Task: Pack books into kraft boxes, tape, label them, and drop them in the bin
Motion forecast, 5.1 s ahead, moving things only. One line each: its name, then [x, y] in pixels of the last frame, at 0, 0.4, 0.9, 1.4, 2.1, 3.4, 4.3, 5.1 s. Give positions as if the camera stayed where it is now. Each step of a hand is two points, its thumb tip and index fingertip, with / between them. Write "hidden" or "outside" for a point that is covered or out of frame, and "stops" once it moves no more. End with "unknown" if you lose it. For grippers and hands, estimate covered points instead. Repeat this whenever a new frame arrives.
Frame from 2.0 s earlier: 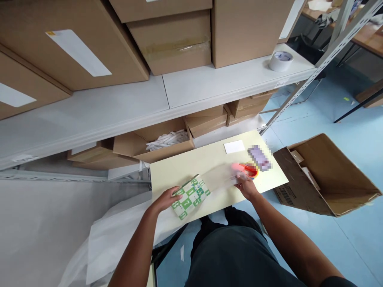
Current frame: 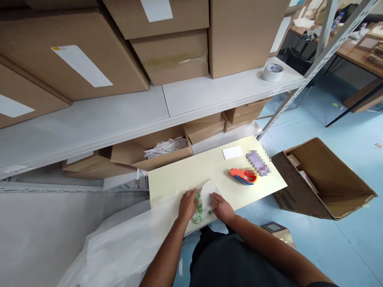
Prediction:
white foam wrapping sheet: [153, 231] [153, 230] [155, 230] [165, 221] [172, 221] [170, 222] [176, 219] [159, 231]
green and white checkered book: [202, 203] [202, 201] [204, 204] [211, 201] [198, 204] [195, 212] [193, 207] [157, 229]
left hand: [195, 200]/[197, 190] [208, 213]/[211, 202] [209, 217]/[211, 206] [221, 221]/[222, 205] [196, 216]/[195, 209] [192, 229]/[193, 222] [185, 225]/[188, 228] [160, 235]/[162, 226]
right hand: [216, 209]/[210, 205] [215, 213]/[210, 202] [216, 200]/[218, 201] [224, 196]/[228, 196] [199, 229]/[194, 214] [198, 228]/[192, 215] [205, 199]/[206, 196] [166, 234]/[164, 229]

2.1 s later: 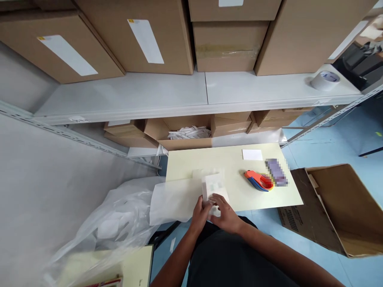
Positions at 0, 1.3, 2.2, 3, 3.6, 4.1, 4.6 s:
white foam wrapping sheet: [189, 199] [186, 200] [188, 200] [176, 204] [173, 204] [124, 217] [168, 195]
green and white checkered book: [214, 191] [210, 198] [206, 193] [175, 202] [172, 207] [126, 219] [188, 192]
left hand: [212, 201]/[210, 196] [205, 212]/[206, 206] [195, 207]/[197, 211] [177, 207]/[178, 201] [160, 217]/[165, 210] [171, 224]/[182, 225] [127, 186]/[141, 184]
right hand: [212, 214]/[210, 199] [211, 213]/[207, 200] [218, 189]/[219, 187] [183, 208]/[180, 204] [181, 199]/[183, 198] [138, 213]/[147, 202] [199, 191]/[202, 186]

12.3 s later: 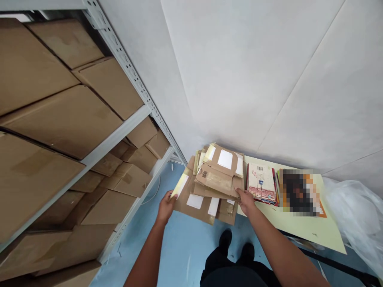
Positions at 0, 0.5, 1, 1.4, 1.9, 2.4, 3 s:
bunch of flattened kraft boxes: [220, 171] [220, 176] [217, 181] [213, 177] [209, 190] [210, 193] [215, 195]
flattened kraft box with white labels: [195, 199] [186, 212] [204, 207] [203, 206] [205, 211] [206, 216] hidden
left hand: [177, 194]/[177, 192] [168, 204]/[169, 200] [191, 192]/[190, 189] [189, 192]/[188, 189] unknown
right hand: [235, 188]/[236, 189] [237, 194]/[238, 191] [234, 199]/[236, 193] [234, 185]/[236, 179] [229, 207]/[229, 200] [234, 196]/[233, 193] [240, 205]/[239, 203]

